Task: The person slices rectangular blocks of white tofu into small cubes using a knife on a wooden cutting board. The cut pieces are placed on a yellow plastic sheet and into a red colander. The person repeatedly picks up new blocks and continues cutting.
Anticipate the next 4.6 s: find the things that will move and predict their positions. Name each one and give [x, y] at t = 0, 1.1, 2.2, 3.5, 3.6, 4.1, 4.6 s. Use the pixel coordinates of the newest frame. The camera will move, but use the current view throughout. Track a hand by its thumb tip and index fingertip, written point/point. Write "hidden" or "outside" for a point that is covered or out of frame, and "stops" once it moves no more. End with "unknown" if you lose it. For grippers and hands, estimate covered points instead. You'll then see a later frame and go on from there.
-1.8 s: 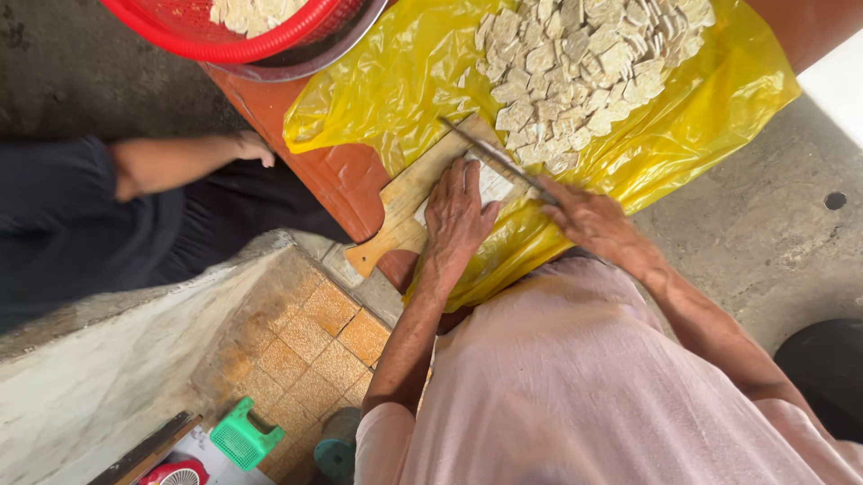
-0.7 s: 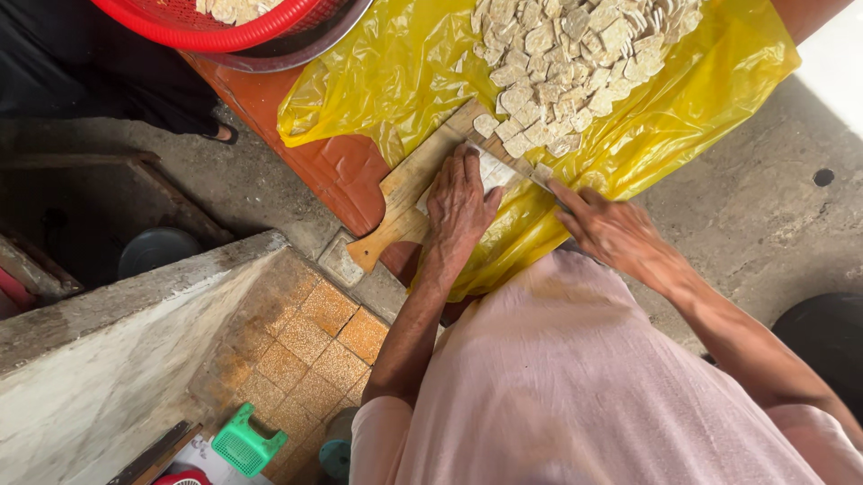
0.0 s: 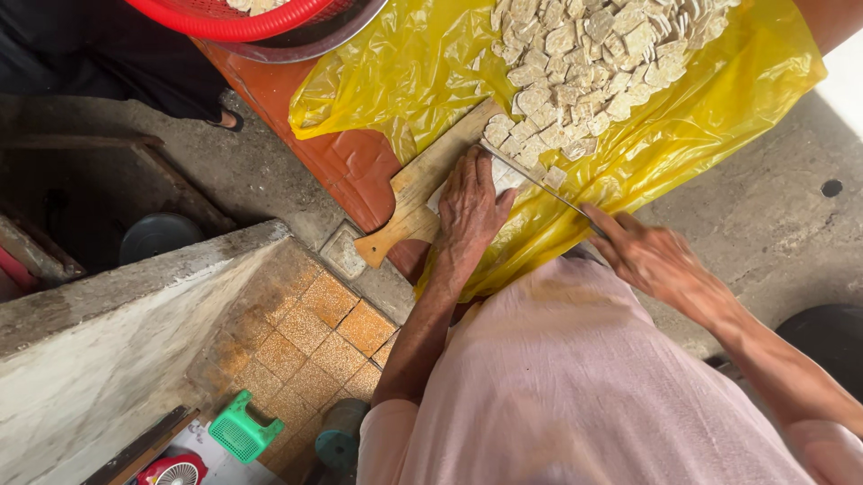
long kitchen knife: [546, 189] [530, 155] [560, 171] [556, 198] [534, 174] [556, 196] [541, 181]
white tofu block: [491, 176] [491, 177] [506, 163] [507, 180] stops
left hand: [513, 192]/[484, 152] [513, 193]/[485, 150] [509, 194]/[497, 138] [513, 202]/[498, 154] stops
right hand: [595, 242]/[588, 202] [570, 204]/[563, 168] [600, 235]/[599, 197] [597, 254]/[595, 216] [577, 229]/[573, 190] [602, 258]/[598, 220] [589, 239]/[584, 200]

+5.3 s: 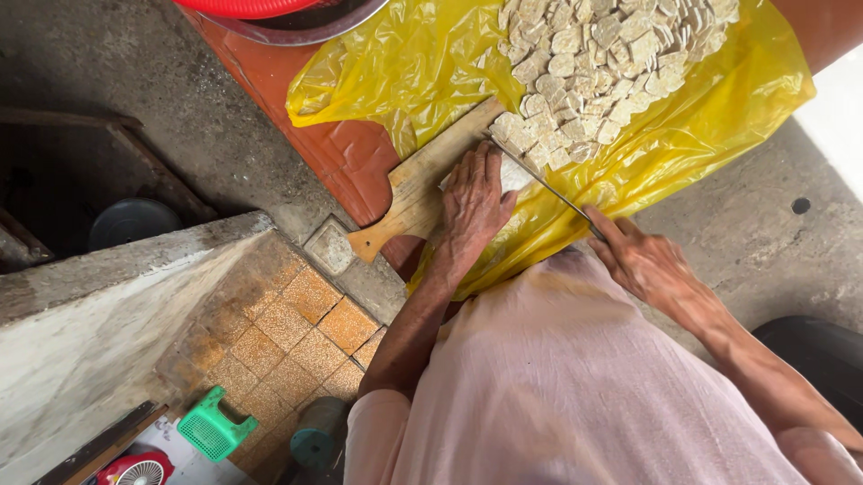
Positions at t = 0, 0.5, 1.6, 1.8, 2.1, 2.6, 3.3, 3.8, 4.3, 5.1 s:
long kitchen knife: [547, 186] [529, 167] [565, 100] [543, 167] [545, 174] [539, 172] [538, 168] [555, 190] [539, 171] [549, 190]
left hand: [512, 194]/[494, 150] [513, 192]/[491, 145] [513, 184]/[494, 128] [514, 184]/[495, 131] [512, 188]/[492, 137] [510, 196]/[497, 144] stops
right hand: [593, 245]/[590, 206] [572, 223]/[568, 184] [596, 177]/[596, 141] [584, 229]/[582, 191] [586, 237]/[584, 199] [576, 227]/[574, 191] [576, 227]/[574, 191] [599, 251]/[595, 210] [581, 232]/[579, 193] [590, 250]/[588, 211]

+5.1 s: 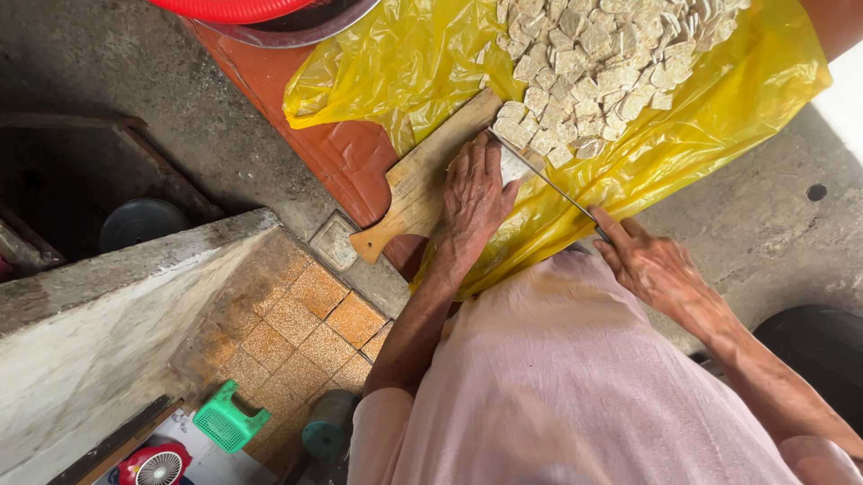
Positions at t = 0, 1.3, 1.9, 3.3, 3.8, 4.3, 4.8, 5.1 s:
long kitchen knife: [553, 185] [565, 107] [550, 168] [514, 137] [512, 141] [539, 169] [546, 177] [504, 137]
right hand: [596, 246]/[593, 206] [586, 177]/[595, 138] [592, 231]/[592, 194] [552, 190]/[549, 150] [552, 198]/[547, 162] [578, 227]/[574, 188] [592, 236]/[588, 197] [541, 194]/[537, 158]

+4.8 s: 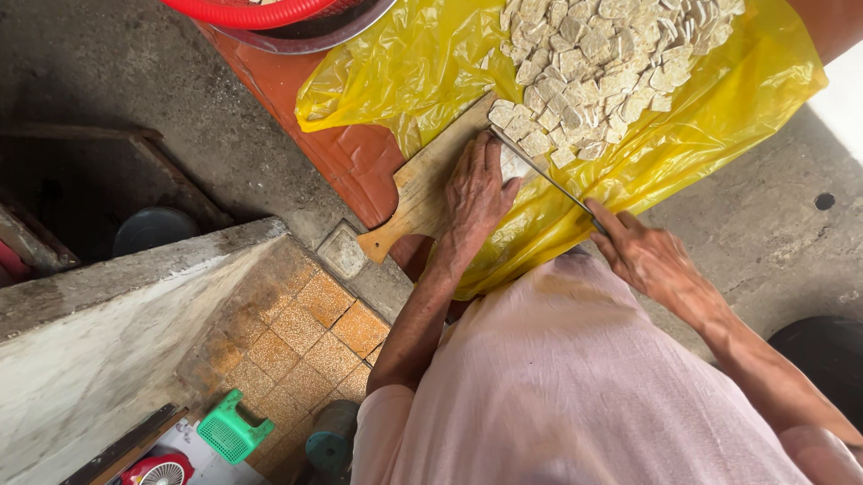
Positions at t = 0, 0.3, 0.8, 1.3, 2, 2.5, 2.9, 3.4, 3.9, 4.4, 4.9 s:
long kitchen knife: [550, 181] [508, 142] [539, 175] [572, 91] [547, 173] [520, 148] [559, 185] [525, 153] [517, 147] [529, 161] [561, 188]
left hand: [518, 182]/[494, 139] [517, 180]/[493, 137] [519, 184]/[495, 143] [508, 193]/[492, 141] [519, 190]/[503, 145] [519, 191]/[503, 146] [519, 191]/[503, 152] [521, 188]/[503, 147] [521, 189]/[503, 147] [523, 190]/[503, 149] [524, 189]/[505, 154]
right hand: [596, 239]/[592, 200] [545, 197]/[541, 163] [583, 234]/[581, 195] [595, 159]/[601, 124] [589, 231]/[586, 193] [564, 205]/[560, 170] [605, 241]/[600, 203] [572, 205]/[567, 167] [561, 198]/[552, 166] [573, 213]/[567, 177] [615, 246]/[608, 207]

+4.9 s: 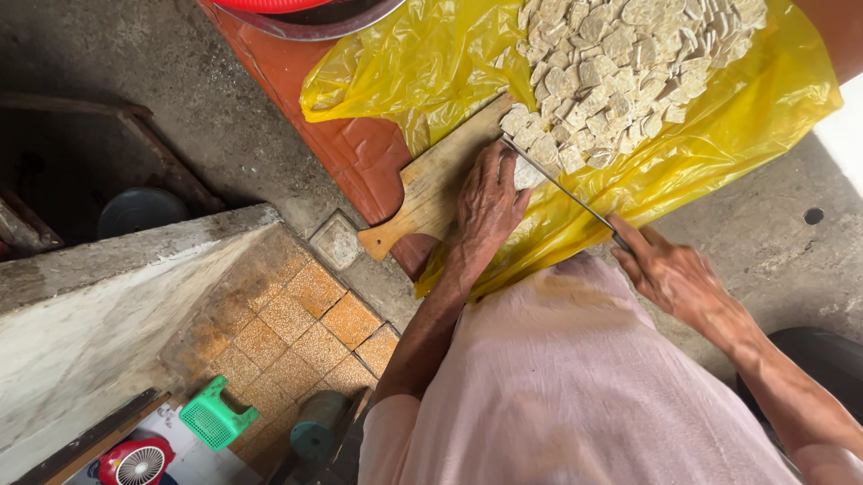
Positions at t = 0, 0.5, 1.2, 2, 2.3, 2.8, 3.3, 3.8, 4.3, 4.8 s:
long kitchen knife: [566, 193] [537, 159] [550, 126] [517, 156] [546, 181] [514, 153] [513, 159] [551, 193] [558, 144] [533, 177]
left hand: [528, 191]/[512, 154] [525, 189]/[507, 151] [525, 191]/[502, 151] [523, 188]/[501, 153] [523, 189]/[502, 154] [524, 188]/[500, 155] [525, 192]/[501, 159] [524, 192]/[499, 160] [512, 185]/[494, 156] [510, 182]/[496, 160]
right hand: [617, 254]/[613, 214] [581, 216]/[575, 175] [584, 194]/[580, 158] [561, 212]/[558, 176] [597, 240]/[591, 200] [554, 205]/[548, 163] [559, 211]/[553, 175] [591, 245]/[587, 204] [591, 200]/[588, 162] [577, 231]/[572, 193]

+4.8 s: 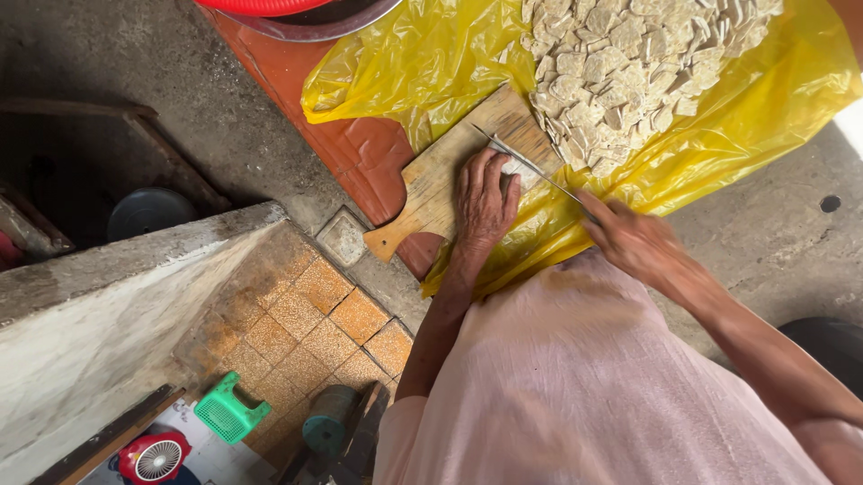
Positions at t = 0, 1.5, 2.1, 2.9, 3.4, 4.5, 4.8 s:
long kitchen knife: [539, 171] [532, 166] [554, 187] [533, 144] [526, 155] [537, 151] [547, 161]
right hand: [585, 226]/[580, 187] [577, 220]/[571, 183] [604, 243]/[598, 205] [574, 200]/[573, 161] [575, 208]/[566, 170] [582, 200]/[577, 163] [599, 213]/[592, 174]

